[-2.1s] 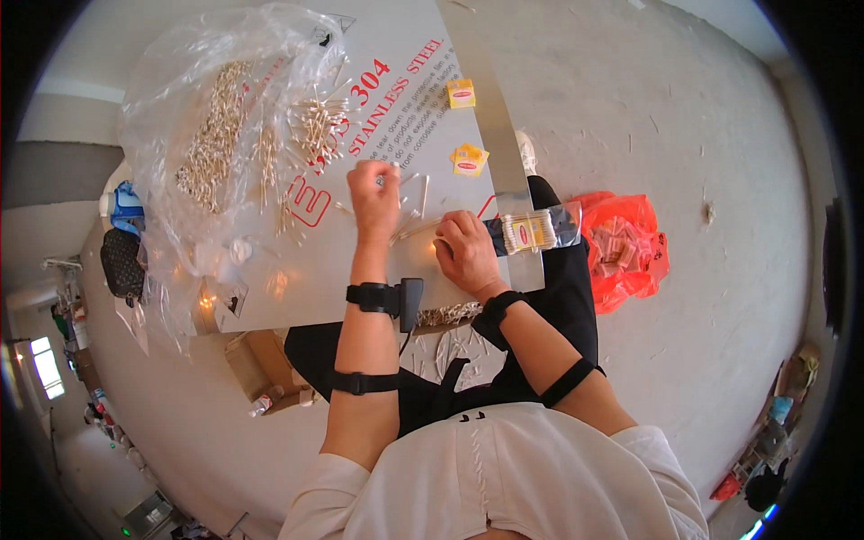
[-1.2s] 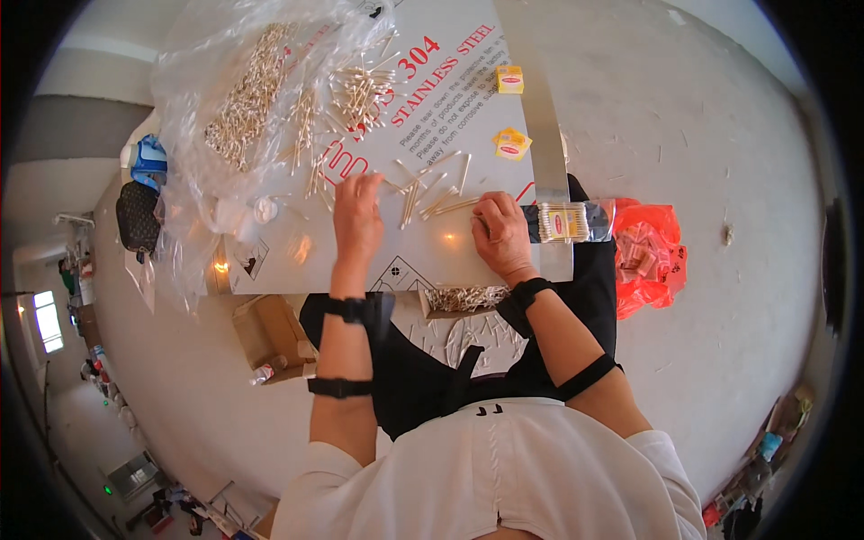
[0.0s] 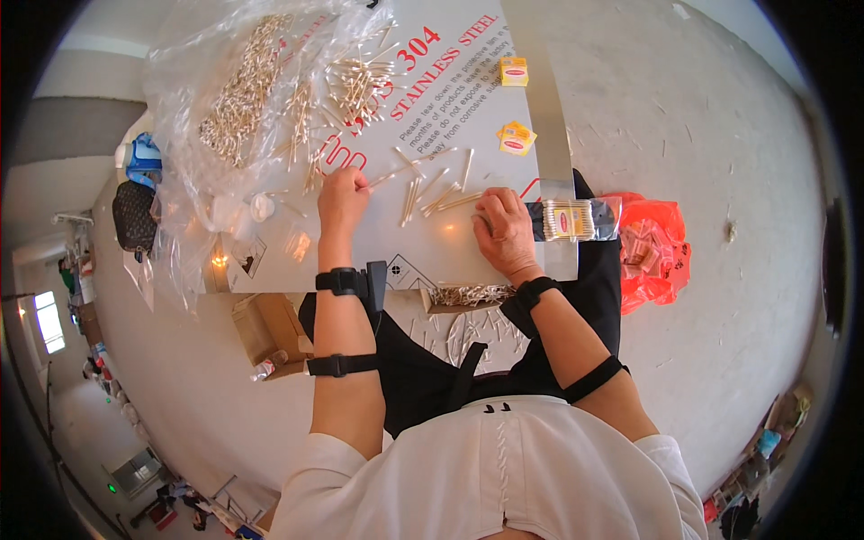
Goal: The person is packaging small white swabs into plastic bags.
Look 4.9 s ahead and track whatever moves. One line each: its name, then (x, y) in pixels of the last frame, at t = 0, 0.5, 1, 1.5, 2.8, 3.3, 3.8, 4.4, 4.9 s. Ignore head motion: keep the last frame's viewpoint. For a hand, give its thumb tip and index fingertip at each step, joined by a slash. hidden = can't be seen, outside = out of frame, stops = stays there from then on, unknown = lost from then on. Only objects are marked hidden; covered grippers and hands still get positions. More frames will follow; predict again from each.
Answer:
bunch of wooden cotton swabs: (435, 193) (444, 191) (462, 189) (470, 216) (465, 219) (466, 216) (462, 219) stops
left hand: (367, 191)/(361, 188) (413, 194)/(410, 190) (463, 216)/(437, 180) (488, 244)/(462, 198) (439, 235)/(431, 222) (444, 249)/(443, 248) (446, 239)/(436, 229) (475, 254)/(472, 248) (463, 254)/(470, 258)
right hand: (481, 219)/(484, 209) (474, 204)/(482, 183) (485, 170)/(492, 171) (472, 194)/(470, 194) (511, 225)/(505, 208) (507, 221)/(510, 217) (483, 228)/(486, 220) (478, 250)/(477, 242) (483, 252)/(482, 251)

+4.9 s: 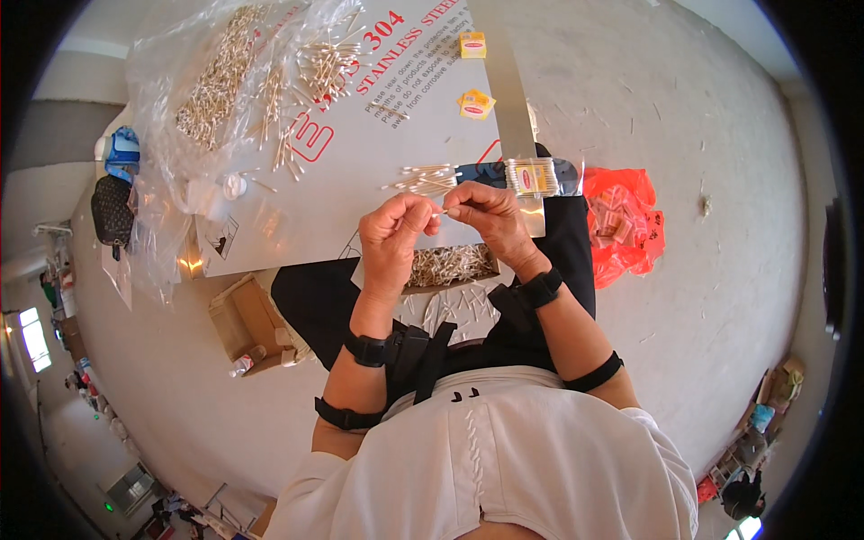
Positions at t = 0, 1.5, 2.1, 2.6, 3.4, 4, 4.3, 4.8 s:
bunch of wooden cotton swabs: (428, 180) (430, 181) (432, 183) (439, 183) (453, 187) (456, 183) stops
left hand: (427, 204)/(435, 210) (380, 192)/(375, 175) (394, 193)/(390, 172) (413, 163)/(399, 140) (466, 217)/(443, 167) (427, 167)/(415, 141) (392, 174)/(383, 149) (470, 210)/(450, 162)
right hand: (449, 209)/(448, 208) (461, 160)/(465, 161) (453, 156)/(449, 155) (457, 159)/(455, 140) (492, 173)/(482, 158) (483, 159)/(475, 143) (499, 159)/(490, 144) (494, 206)/(493, 199)

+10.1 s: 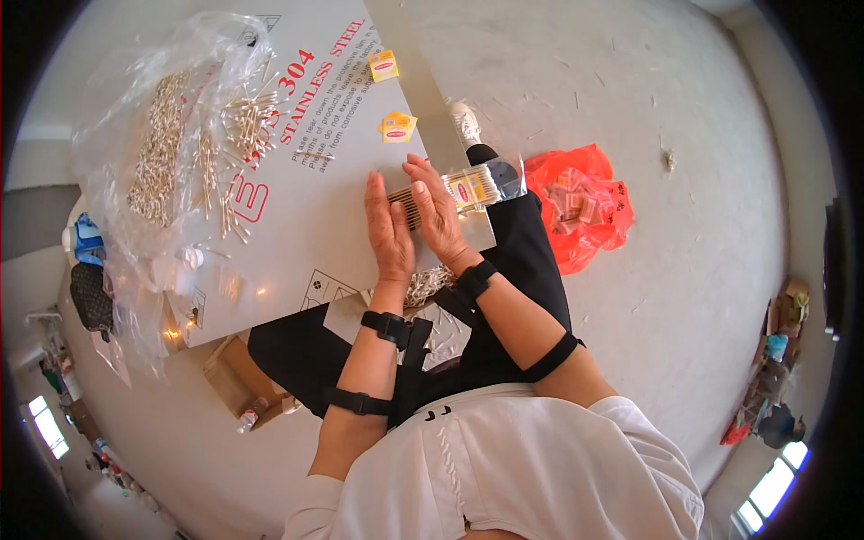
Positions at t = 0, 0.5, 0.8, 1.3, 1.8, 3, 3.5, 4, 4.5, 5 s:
bunch of wooden cotton swabs: (406, 208) (415, 207) (429, 200) (451, 193) (437, 198) (430, 198) (430, 199) (438, 193) (449, 195) hidden
left hand: (395, 203)/(375, 174) (430, 234)/(398, 190) (450, 226)/(420, 182) (475, 222)/(442, 176) (457, 220)/(420, 179) (448, 223)/(448, 212) (433, 226)/(431, 222) (452, 217)/(446, 210) (434, 187)/(409, 157) (480, 208)/(437, 168)
right hand: (415, 185)/(406, 167) (457, 218)/(467, 161) (459, 216)/(469, 161) unknown

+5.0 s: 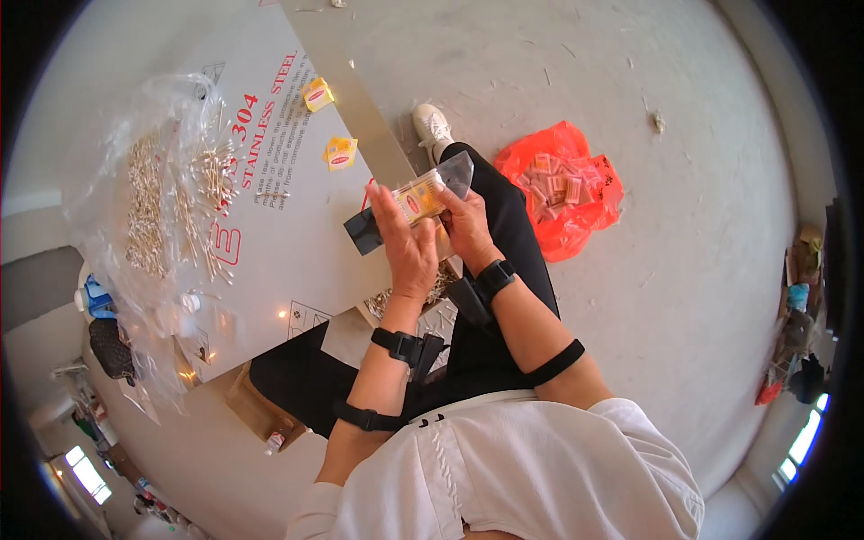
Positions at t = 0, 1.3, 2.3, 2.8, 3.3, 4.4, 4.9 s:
small clear swab bag with yellow label: (421, 198) (445, 182) (446, 180) (463, 167) (419, 244) (375, 253) (372, 254)
left hand: (435, 217)/(385, 185) (432, 202)/(396, 168) (444, 236)/(411, 197) (432, 209)/(414, 174) (402, 259)/(406, 236) (369, 254)/(371, 247) (370, 262)/(362, 246)
right hand: (435, 186)/(431, 185) (418, 190)/(415, 185) (433, 177)/(426, 179) (459, 159)/(453, 157) (408, 223)/(411, 231) (375, 247)/(368, 236) (382, 259)/(375, 240)

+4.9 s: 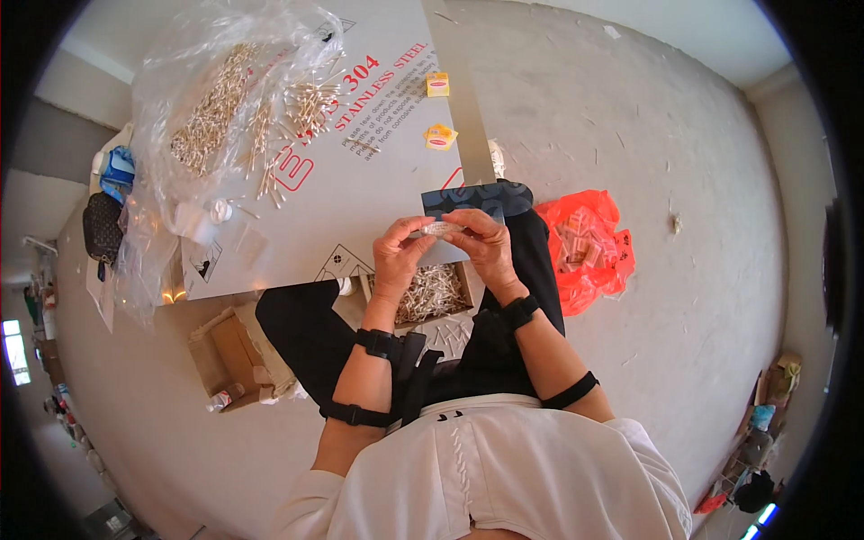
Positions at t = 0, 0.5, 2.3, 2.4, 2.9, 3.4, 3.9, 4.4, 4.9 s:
small clear swab bag with yellow label: (437, 229) (435, 233) (436, 232) (436, 227) (423, 228) (423, 230) (424, 251) (419, 294) (414, 305)
left hand: (432, 235)/(432, 219) (423, 229)/(426, 227) (424, 237)/(425, 231) (423, 233)/(423, 230) (413, 257)/(414, 254) (429, 278)/(435, 230) (412, 258)/(415, 244) (395, 280)/(397, 278) (388, 294)/(389, 293)
right hand: (444, 237)/(445, 218) (445, 232)/(446, 223) (449, 235)/(448, 228) (447, 234)/(451, 233) (442, 260)/(442, 254) (438, 267)/(438, 260) (441, 247)/(445, 245) (438, 279)/(446, 274) (437, 285)/(438, 284)

